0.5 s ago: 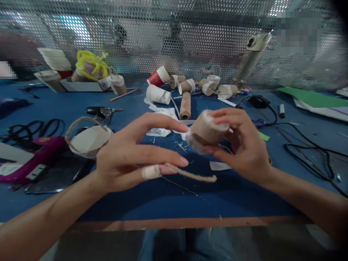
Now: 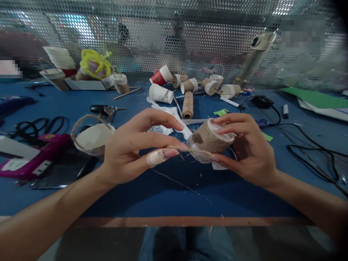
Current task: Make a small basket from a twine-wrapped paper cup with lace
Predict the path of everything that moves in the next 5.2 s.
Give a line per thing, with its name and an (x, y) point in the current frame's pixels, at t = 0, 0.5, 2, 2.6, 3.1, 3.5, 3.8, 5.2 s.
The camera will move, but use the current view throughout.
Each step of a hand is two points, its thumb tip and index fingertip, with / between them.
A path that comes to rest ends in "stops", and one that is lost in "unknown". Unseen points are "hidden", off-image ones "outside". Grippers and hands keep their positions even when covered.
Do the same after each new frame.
twine-wrapped paper cup with lace trim: (210, 140) (211, 157) (202, 162) (192, 170) (189, 164) (193, 157) (193, 155) (197, 155)
short twine handle: (191, 151) (202, 167) (206, 165) (202, 155) (199, 145) (197, 141) stops
left hand: (175, 154)/(185, 150) (184, 169)/(192, 163) (185, 162)/(189, 163) (183, 159)/(192, 157) (185, 152)/(192, 151) (185, 148)/(191, 150) (181, 146)/(187, 147) (187, 151)/(190, 150)
right hand: (210, 156)/(221, 136) (214, 133)/(201, 141) (209, 139)/(190, 142) (204, 149)/(193, 147) (203, 180)/(197, 153) (208, 167)/(199, 145) (209, 165)/(201, 146) (213, 157)/(205, 153)

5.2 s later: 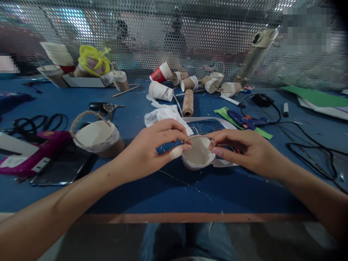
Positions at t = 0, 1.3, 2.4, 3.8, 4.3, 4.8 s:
short twine handle: (198, 136) (204, 138) (203, 139) (202, 142) stops
left hand: (188, 147)/(191, 146) (188, 148)/(195, 148) (183, 139)/(195, 136) (187, 151)/(191, 153) (185, 151)/(185, 154) (191, 157)/(188, 153)
right hand: (214, 153)/(206, 150) (213, 147)/(209, 155) (211, 148)/(208, 157) (213, 151)/(212, 157) (216, 152)/(209, 155) (213, 156)/(209, 157)

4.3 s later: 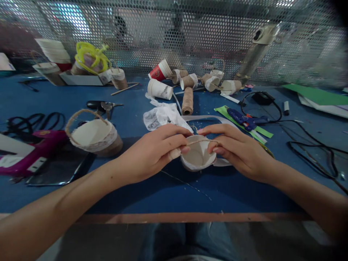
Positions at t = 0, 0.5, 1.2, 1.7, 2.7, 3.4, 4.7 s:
twine-wrapped paper cup with lace trim: (197, 153) (197, 155) (198, 155) (199, 155) (201, 161) (197, 160) (192, 154)
short twine handle: (201, 141) (200, 142) (201, 142) (201, 146) (204, 151) (203, 151) (198, 169)
blue hot glue gun: (245, 120) (245, 120) (245, 120) (245, 120) (245, 120) (245, 120) (263, 99)
left hand: (184, 151)/(184, 153) (190, 156)/(187, 153) (192, 172)/(187, 152) (193, 174)/(186, 154) (193, 181)/(190, 159) (186, 181)/(183, 159) (185, 172)/(178, 153)
right hand: (215, 151)/(208, 154) (213, 155)/(208, 156) (214, 155)/(211, 157) (215, 157)/(212, 159) (217, 165)/(216, 166) (254, 127)/(247, 117) (233, 117)/(230, 119)

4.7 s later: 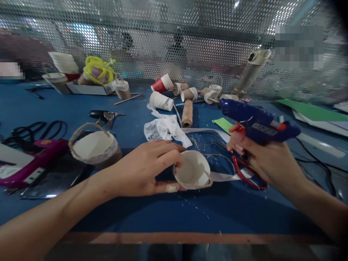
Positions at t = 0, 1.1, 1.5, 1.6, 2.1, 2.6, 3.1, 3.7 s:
twine-wrapped paper cup with lace trim: (192, 170) (196, 173) (198, 175) (198, 176) (197, 172) (193, 172) (192, 169) (189, 168)
short twine handle: (197, 187) (201, 156) (203, 156) (203, 157) stops
blue hot glue gun: (258, 123) (247, 141) (248, 142) (248, 143) (249, 140) (241, 143) stops
left hand: (185, 190)/(178, 169) (189, 167)/(192, 165) (189, 167)/(189, 170) (189, 171)/(188, 171) (195, 194)/(191, 165) (191, 193)/(195, 159) (192, 188)/(193, 151) (189, 181)/(195, 155)
right hand: (231, 136)/(228, 136) (213, 168)/(221, 147) (214, 168)/(221, 148) (215, 168)/(222, 148) (217, 168)/(225, 147) (214, 167)/(218, 151) stops

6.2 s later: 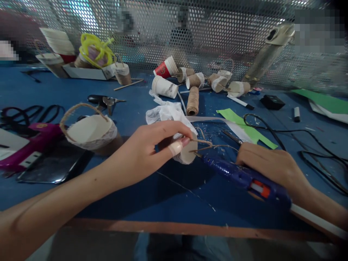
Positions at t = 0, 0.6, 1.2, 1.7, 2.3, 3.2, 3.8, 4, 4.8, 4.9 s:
short twine handle: (206, 143) (206, 144) (206, 146) (206, 146) (205, 144) (204, 144) (204, 147) (204, 148) (202, 152) (202, 153)
blue hot glue gun: (246, 179) (244, 181) (244, 181) (245, 177) (253, 177) (256, 173) (258, 174) (258, 174) (242, 150) (241, 149)
left hand: (185, 142)/(193, 142) (186, 143)/(193, 143) (186, 144)/(193, 144) (185, 144)/(193, 144) (184, 141)/(190, 141) (182, 141)/(192, 141) (184, 142)/(194, 140) (185, 142)/(193, 140) (183, 144)/(189, 147) (183, 144)/(189, 149)
right hand: (240, 163)/(242, 172) (237, 167)/(246, 175) (234, 170)/(246, 174) (237, 168)/(241, 172) (240, 169)/(240, 171) (241, 171)/(242, 169) (242, 171)/(244, 169) (244, 170)/(244, 169) (228, 159)/(242, 161) (226, 158)/(242, 160)

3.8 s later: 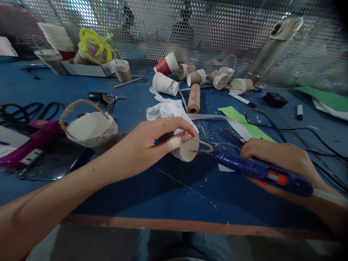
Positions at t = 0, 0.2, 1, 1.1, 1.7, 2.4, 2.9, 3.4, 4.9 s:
short twine handle: (206, 144) (206, 146) (204, 150) (204, 151) (204, 155) (205, 157) stops
blue hot glue gun: (260, 172) (260, 172) (245, 148) (243, 147) (244, 147) (243, 149) (242, 150) stops
left hand: (186, 139)/(196, 138) (186, 140)/(195, 138) (184, 141)/(190, 145) (185, 142)/(190, 146) (185, 145)/(190, 151) (186, 146)/(190, 153) stops
right hand: (244, 169)/(246, 167) (246, 168)/(246, 167) (230, 156)/(244, 159) (228, 156)/(244, 158) (226, 157)/(245, 157) (225, 160)/(244, 158) (226, 159)/(245, 158) (224, 161)/(243, 159) (227, 162)/(244, 161)

